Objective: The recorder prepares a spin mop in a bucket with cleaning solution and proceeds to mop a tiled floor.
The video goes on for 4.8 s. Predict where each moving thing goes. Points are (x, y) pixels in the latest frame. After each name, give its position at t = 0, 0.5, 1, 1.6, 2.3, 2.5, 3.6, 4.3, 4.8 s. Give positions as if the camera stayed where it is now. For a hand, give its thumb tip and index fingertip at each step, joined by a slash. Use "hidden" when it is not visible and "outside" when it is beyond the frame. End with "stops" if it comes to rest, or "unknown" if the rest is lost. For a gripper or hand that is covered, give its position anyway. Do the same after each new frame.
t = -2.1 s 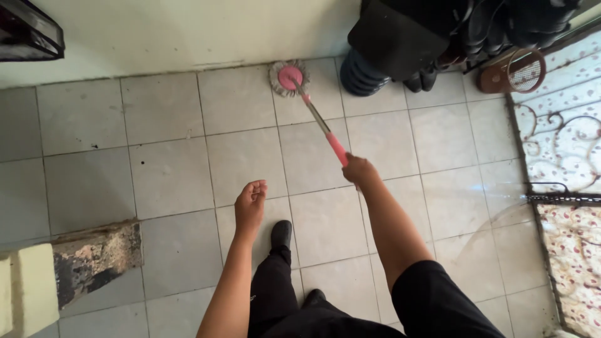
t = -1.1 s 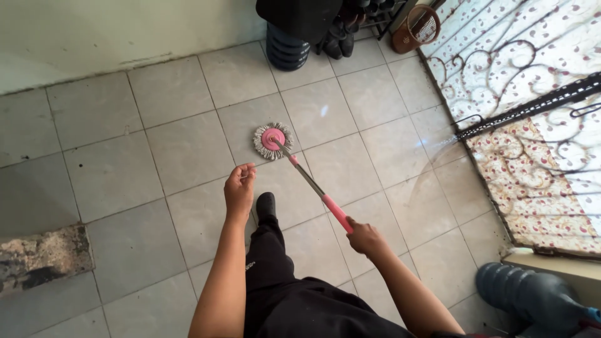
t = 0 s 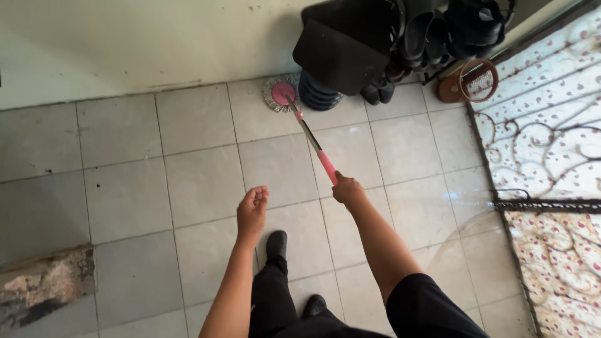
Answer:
pink spin mop: (313, 140) (362, 255) (365, 257) (317, 130) (338, 186) (361, 244) (357, 244) (507, 252) outside
left hand: (266, 194)/(268, 190) (309, 253)/(309, 245) (320, 258)/(319, 251) (284, 188)/(284, 185) (305, 217)/(305, 210) (332, 249)/(332, 243) (341, 240)/(343, 226) (482, 261)/(484, 250) outside
right hand: (333, 187)/(337, 171) (400, 322)/(400, 297) (402, 324)/(401, 298) (342, 174)/(344, 156) (371, 237)/(369, 215) (403, 305)/(396, 273) (352, 250)/(352, 238) (561, 252)/(578, 255) outside

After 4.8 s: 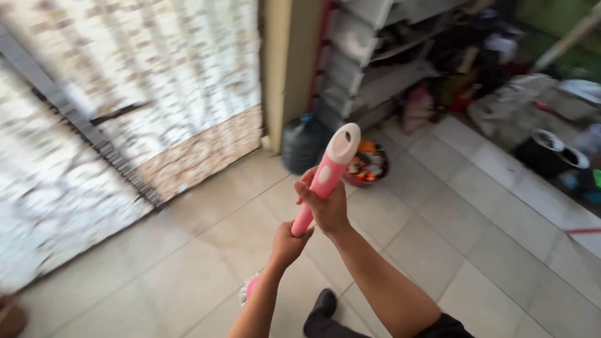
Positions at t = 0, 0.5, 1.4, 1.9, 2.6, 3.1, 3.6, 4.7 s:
pink spin mop: (302, 222) (457, 162) (570, 104) outside outside outside outside outside
left hand: (312, 229)/(303, 236) (448, 182)/(444, 176) (555, 121)/(560, 118) outside outside outside outside outside
right hand: (297, 185)/(305, 181) (481, 129)/(489, 134) (599, 80)/outside outside outside outside outside outside

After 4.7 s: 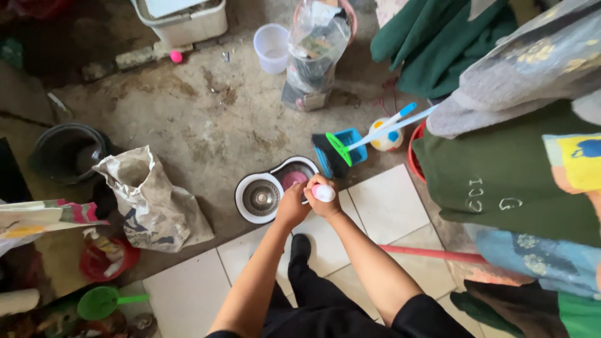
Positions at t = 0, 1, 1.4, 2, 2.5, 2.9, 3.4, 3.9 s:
pink spin mop: (316, 191) (323, 193) (316, 206) (324, 200) (309, 196) (319, 181) (370, 217) (394, 235)
left hand: (314, 200)/(310, 182) (329, 198)/(327, 191) (318, 207)/(315, 195) (336, 202)/(334, 196) (320, 196)/(319, 193) (303, 201)/(301, 181) (246, 219)/(248, 209) (238, 221)/(241, 210)
right hand: (305, 186)/(311, 186) (308, 189)/(315, 187) (302, 206)/(310, 205) (307, 200)/(316, 199) (296, 192)/(301, 190) (325, 177)/(330, 176) (456, 198)/(469, 200) outside/(600, 247)

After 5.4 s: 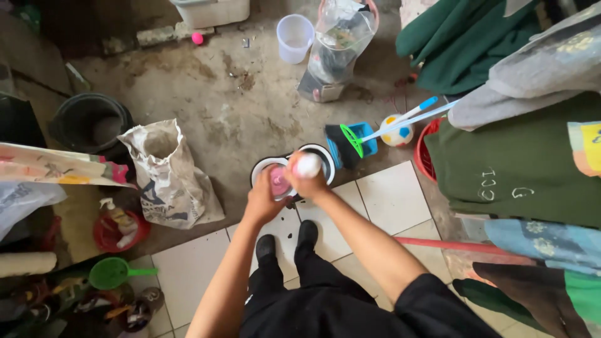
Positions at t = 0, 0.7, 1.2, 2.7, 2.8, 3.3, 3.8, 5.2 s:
pink spin mop: (295, 172) (299, 163) (299, 165) (292, 191) (308, 194) (427, 299) outside outside
left hand: (290, 198)/(276, 164) (285, 204)/(269, 168) (289, 203)/(273, 170) (278, 209)/(270, 177) (282, 214)/(276, 183) (364, 262)/(380, 242) outside outside
right hand: (285, 170)/(291, 168) (279, 163)/(288, 161) (278, 163)/(285, 164) (290, 188)/(298, 190) (318, 190)/(325, 191) outside outside outside

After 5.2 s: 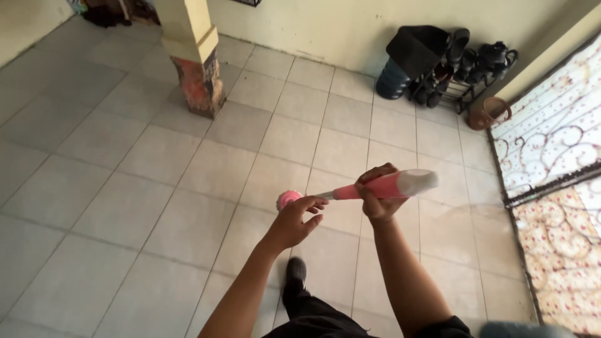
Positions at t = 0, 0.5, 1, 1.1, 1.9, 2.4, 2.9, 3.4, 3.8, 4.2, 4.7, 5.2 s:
pink spin mop: (342, 193) (332, 90) (340, 87) (343, 82) (379, 1) (373, 23) (379, 44) (332, 23) (331, 24) (385, 18) (403, 24) (414, 37)
left hand: (323, 220)/(326, 206) (341, 94)/(334, 69) (340, 91)/(336, 90) (343, 86)/(339, 85) outside outside (378, 22)/(377, 23) outside outside outside outside (416, 14)/(413, 18)
right hand: (362, 183)/(376, 175) (321, 93)/(326, 85) (329, 116)/(327, 112) (332, 110)/(331, 106) (362, 26)/(367, 21) (359, 47)/(360, 45) (368, 66)/(368, 65) (315, 46)/(316, 46) (316, 43)/(318, 43) (369, 40)/(371, 41) (385, 40)/(387, 41) (399, 58)/(402, 58)

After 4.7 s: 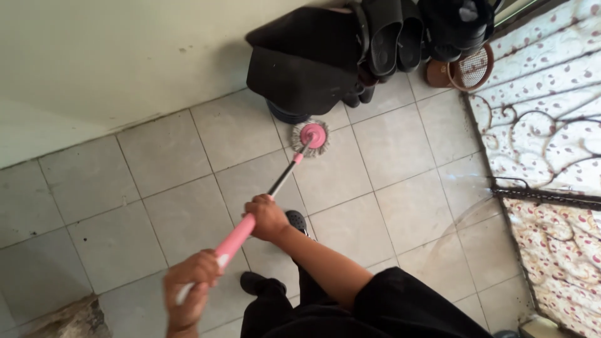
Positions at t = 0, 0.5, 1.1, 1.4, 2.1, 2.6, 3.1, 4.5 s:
pink spin mop: (257, 212) (294, 195) (173, 274) (271, 228) outside (270, 284) (399, 176) (421, 214)
left hand: (205, 285)/(208, 290) (276, 254)/(275, 260) outside (227, 294)/(232, 298) outside outside (414, 231)/(408, 239) (458, 295)/(457, 303)
right hand: (243, 218)/(248, 216) (287, 199)/(293, 199) (175, 282)/(172, 275) (266, 232)/(272, 227) outside/(193, 331) (264, 284)/(264, 276) (381, 180)/(384, 179) (398, 220)/(398, 216)

